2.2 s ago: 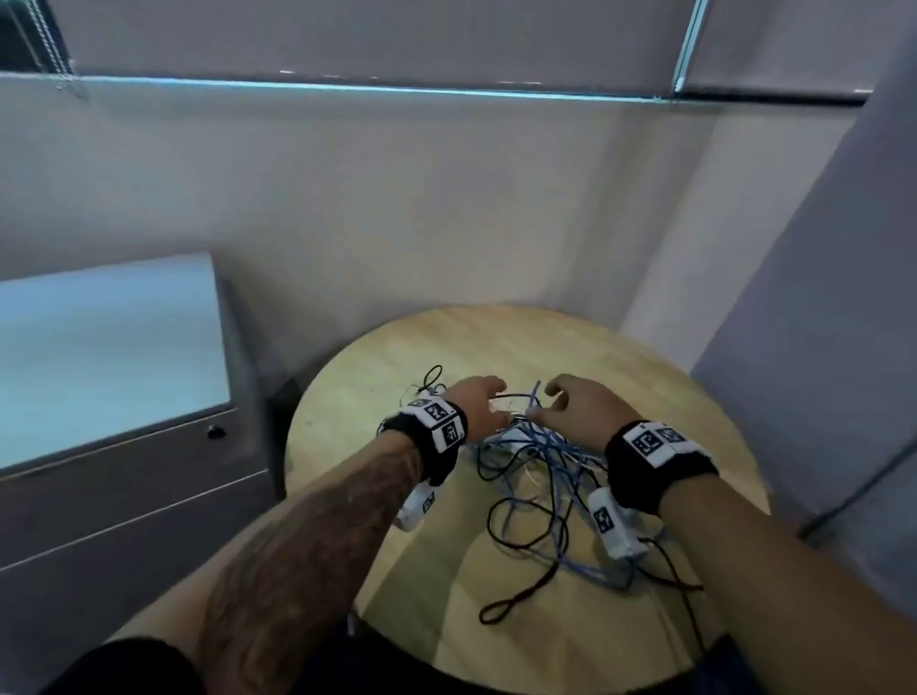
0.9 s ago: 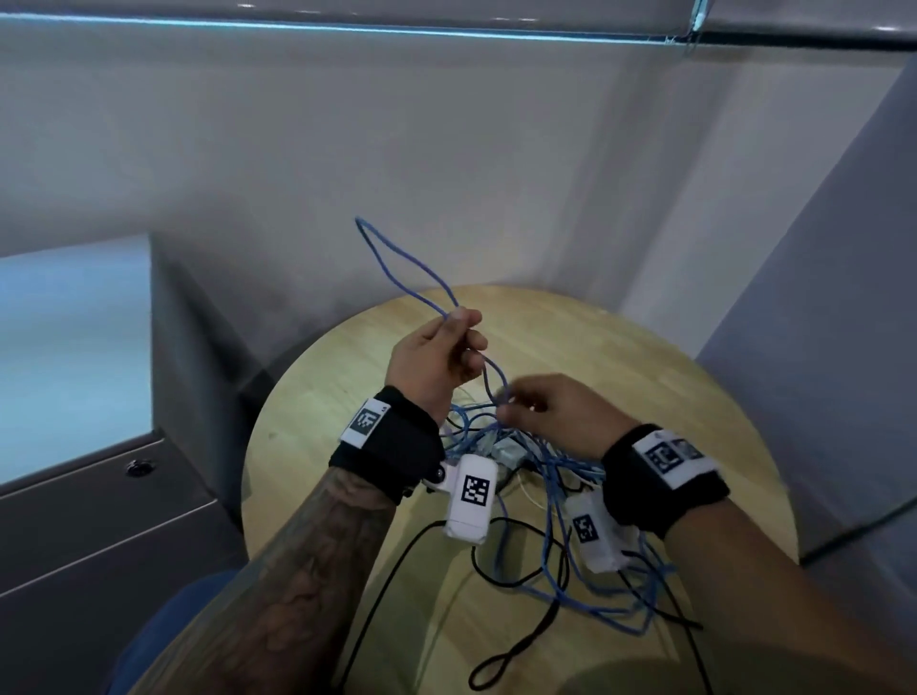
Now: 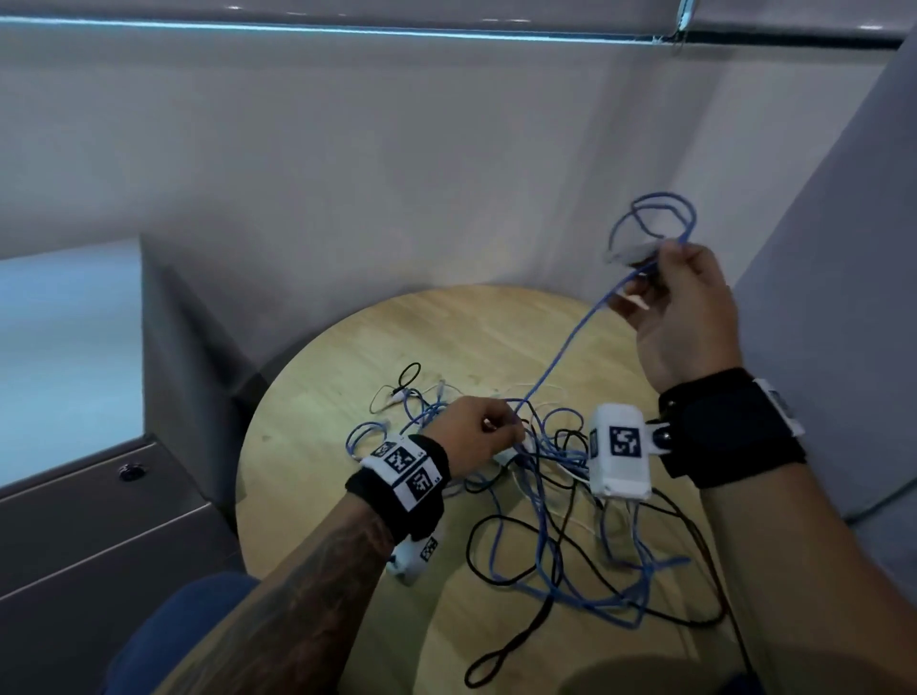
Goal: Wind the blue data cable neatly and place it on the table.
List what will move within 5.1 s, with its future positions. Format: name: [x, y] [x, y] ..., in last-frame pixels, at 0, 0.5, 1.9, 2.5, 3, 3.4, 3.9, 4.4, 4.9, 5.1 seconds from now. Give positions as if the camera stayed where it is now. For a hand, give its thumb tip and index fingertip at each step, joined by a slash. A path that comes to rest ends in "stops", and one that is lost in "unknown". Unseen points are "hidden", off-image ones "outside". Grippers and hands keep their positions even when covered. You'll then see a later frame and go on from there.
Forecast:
blue data cable: [616, 294] [495, 346] [469, 370] [411, 372] [500, 438] [488, 449] [502, 452] [536, 415] [506, 427] [462, 423]
left hand: [521, 423]/[519, 436] [485, 344]/[502, 350] [448, 344]/[447, 351] [399, 326]/[403, 335] [494, 401]/[501, 371] [456, 349]/[477, 384] [450, 361]/[470, 373] [505, 440]/[523, 426] [476, 386]/[483, 390] [439, 370]/[450, 369]
right hand: [664, 246]/[666, 258] [489, 380]/[495, 395] [495, 381]/[507, 392] [480, 500]/[503, 491] [549, 324]/[530, 314] [478, 443]/[465, 460] [518, 446]/[529, 463] [589, 333]/[597, 340] [525, 416]/[527, 424] [463, 465]/[463, 465]

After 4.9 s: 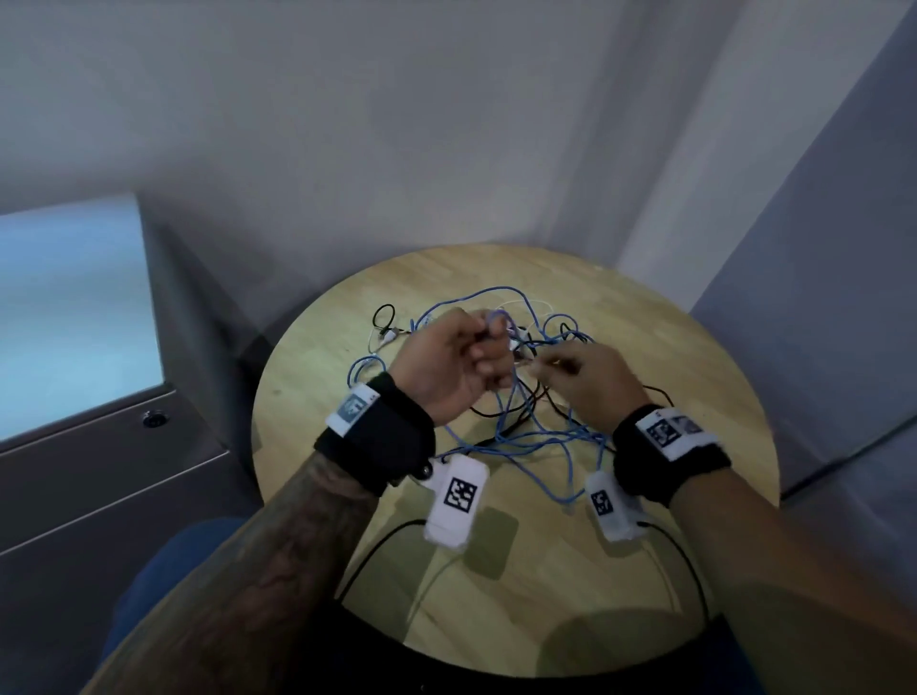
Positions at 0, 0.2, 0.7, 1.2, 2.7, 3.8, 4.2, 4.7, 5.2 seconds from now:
blue data cable: [516, 373] [472, 371] [508, 357] [468, 355] [513, 354] [531, 349] [471, 333] [490, 345] [490, 351]
left hand: [488, 331]/[496, 334] [450, 318]/[461, 316] [489, 350]/[508, 362] [454, 309]/[470, 309] [504, 338]/[497, 374] [490, 344]/[479, 373] [457, 308]/[474, 313] [477, 337]/[493, 349] [481, 318]/[487, 344]
right hand: [533, 365]/[534, 372] [473, 410]/[473, 411] [516, 346]/[515, 354] [478, 392]/[469, 409] [535, 341]/[530, 340] [568, 310]/[592, 338] [504, 351]/[514, 379] [508, 359]/[510, 370] [509, 351]/[485, 343]

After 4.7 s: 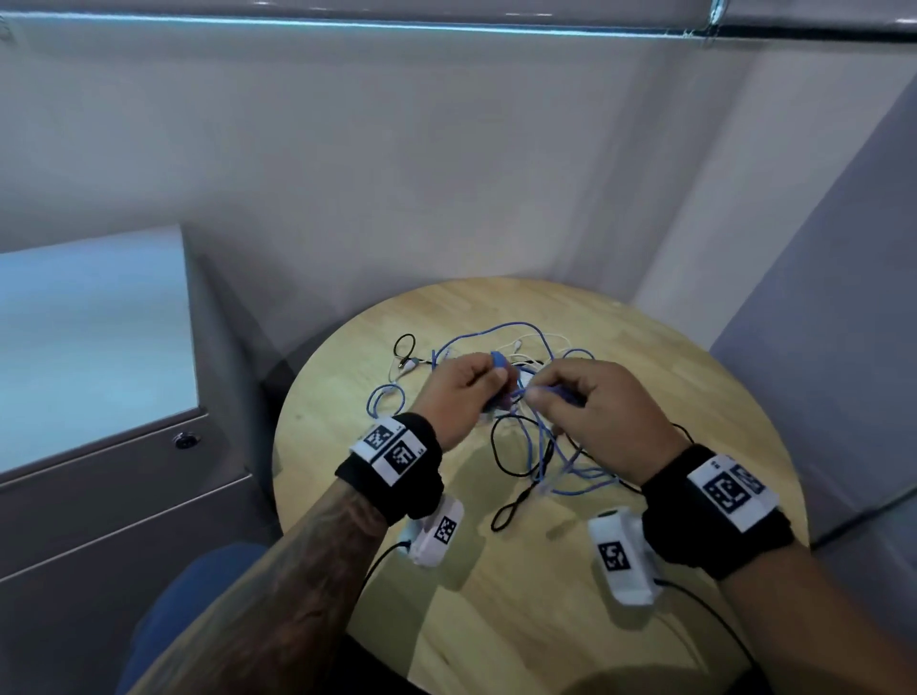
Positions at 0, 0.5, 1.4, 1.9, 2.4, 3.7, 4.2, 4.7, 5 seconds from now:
blue data cable: [512, 380] [512, 385] [521, 392] [524, 382] [534, 395] [548, 428] [530, 391] [532, 396] [428, 344]
left hand: [498, 371]/[514, 383] [504, 353]/[509, 379] [500, 354]/[507, 379] [492, 353]/[510, 376] [513, 362]/[539, 380] [545, 412]/[541, 426] [513, 365]/[532, 374] [515, 379]/[533, 381] [409, 329]/[427, 336]
right hand: [530, 394]/[532, 406] [530, 387]/[508, 378] [565, 364]/[554, 357] [509, 394]/[534, 352] [538, 354]/[535, 385] [607, 326]/[592, 353] [551, 379]/[539, 375] [505, 401]/[505, 420] [545, 400]/[527, 408]

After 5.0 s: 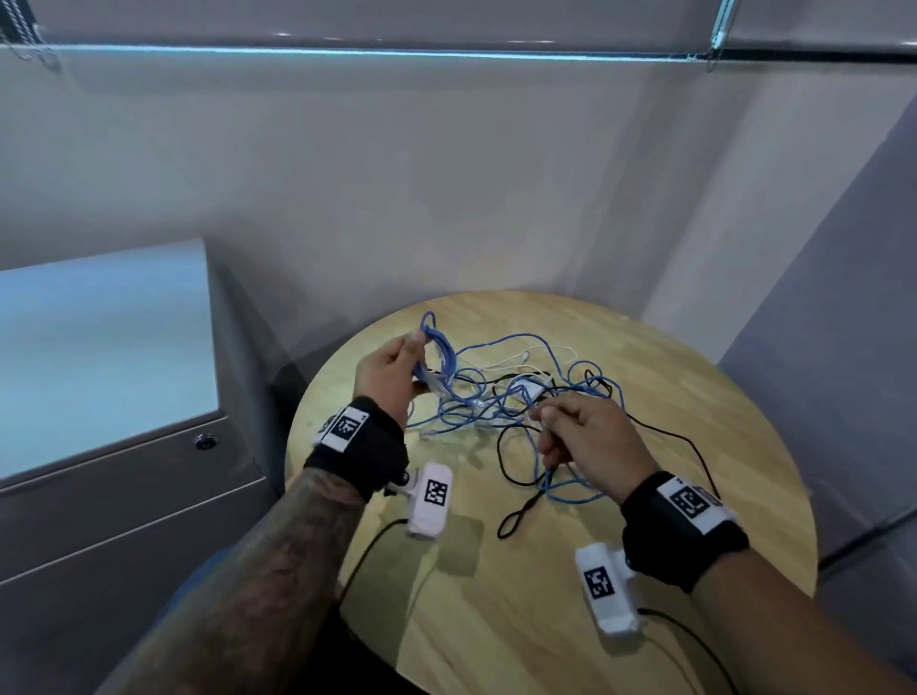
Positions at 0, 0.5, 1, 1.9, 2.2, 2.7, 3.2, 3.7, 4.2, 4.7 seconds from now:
blue data cable: [437, 353] [511, 415] [511, 414] [444, 459] [421, 490] [421, 490] [421, 490] hidden hidden hidden
blue data cable: [502, 394] [502, 394] [502, 394] [502, 394] [502, 394] [561, 355] [539, 356] [605, 355] [641, 376] [579, 388]
left hand: [419, 338]/[436, 346] [504, 393]/[520, 400] [505, 393]/[521, 399] [450, 439]/[448, 439] [416, 458]/[407, 433] [535, 384]/[536, 372] [515, 329]/[527, 336] [539, 408]/[533, 409] [517, 395]/[509, 397] [508, 381]/[513, 380]
right hand: [549, 409]/[531, 416] [529, 394]/[518, 392] [507, 397]/[505, 399] [492, 429]/[494, 439] [530, 436]/[525, 431] [602, 340]/[583, 319] [523, 376]/[522, 382] [635, 308]/[630, 319] [694, 315]/[691, 321] [599, 363]/[590, 374]

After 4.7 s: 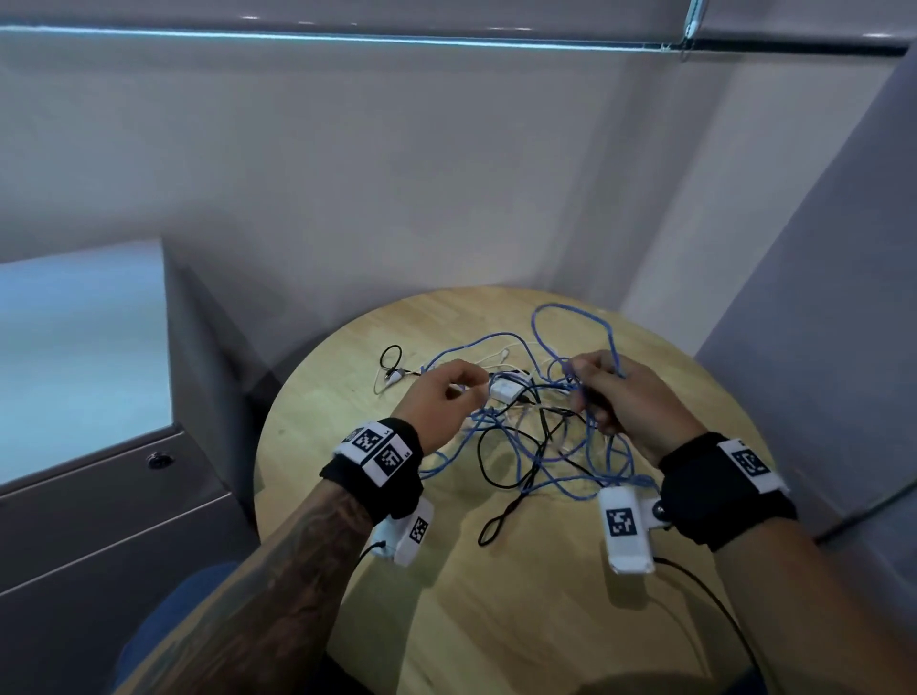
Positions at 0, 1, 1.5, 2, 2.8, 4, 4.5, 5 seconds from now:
blue data cable: [552, 401] [492, 420] [497, 428] [518, 426] [554, 414] [499, 414] [530, 429] [473, 416]
left hand: [484, 384]/[489, 383] [461, 376]/[476, 371] [470, 404]/[492, 387] [468, 402]/[490, 386] [475, 400]/[488, 413] [478, 363]/[495, 355] [516, 399]/[536, 420] [448, 350]/[465, 345]
right hand: [577, 363]/[568, 375] [547, 501]/[503, 400] [526, 498]/[512, 398] [566, 479]/[523, 403] [620, 341]/[632, 361] [505, 432]/[494, 439] [546, 377]/[538, 381] [484, 444]/[501, 470]

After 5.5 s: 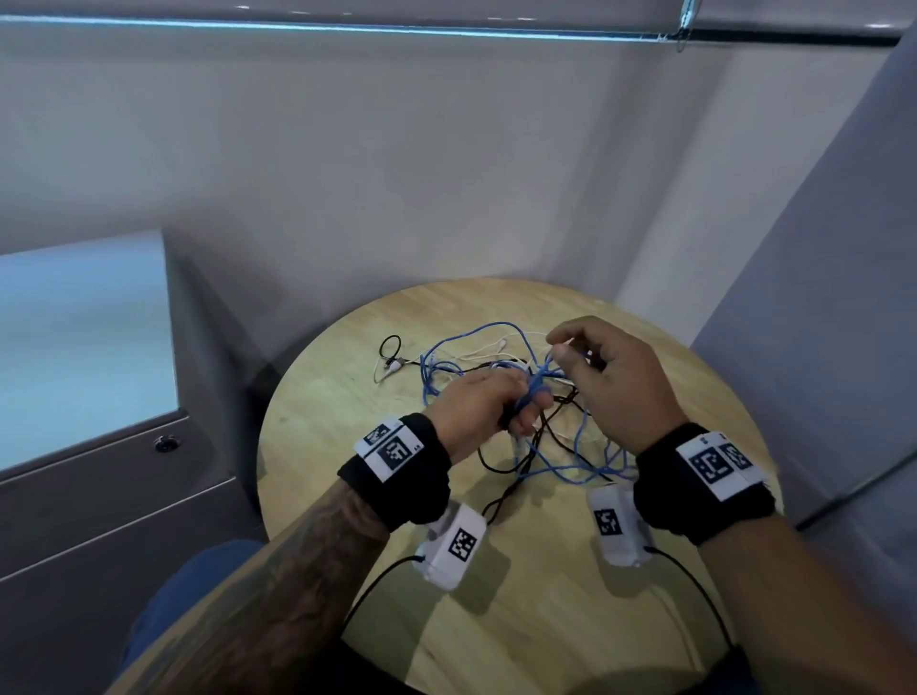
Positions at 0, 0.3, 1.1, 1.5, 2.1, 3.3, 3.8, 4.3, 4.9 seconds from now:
blue data cable: [533, 390] [488, 370] [508, 367] [481, 370] [521, 383] [517, 365] [528, 377] [456, 350] [492, 375]
left hand: [526, 387]/[544, 402] [464, 329]/[480, 321] [490, 339]/[522, 340] [459, 326]/[473, 327] [501, 361]/[487, 394] [510, 366]/[505, 381] [530, 382]/[518, 405] [436, 321]/[450, 315] [471, 332]/[478, 367]
right hand: [559, 348]/[551, 345] [501, 408]/[493, 429] [538, 365]/[532, 387] [526, 440]/[514, 439] [554, 372]/[564, 384] [544, 355]/[546, 357] [563, 326]/[594, 368] [490, 411]/[494, 431] [541, 393]/[543, 378]

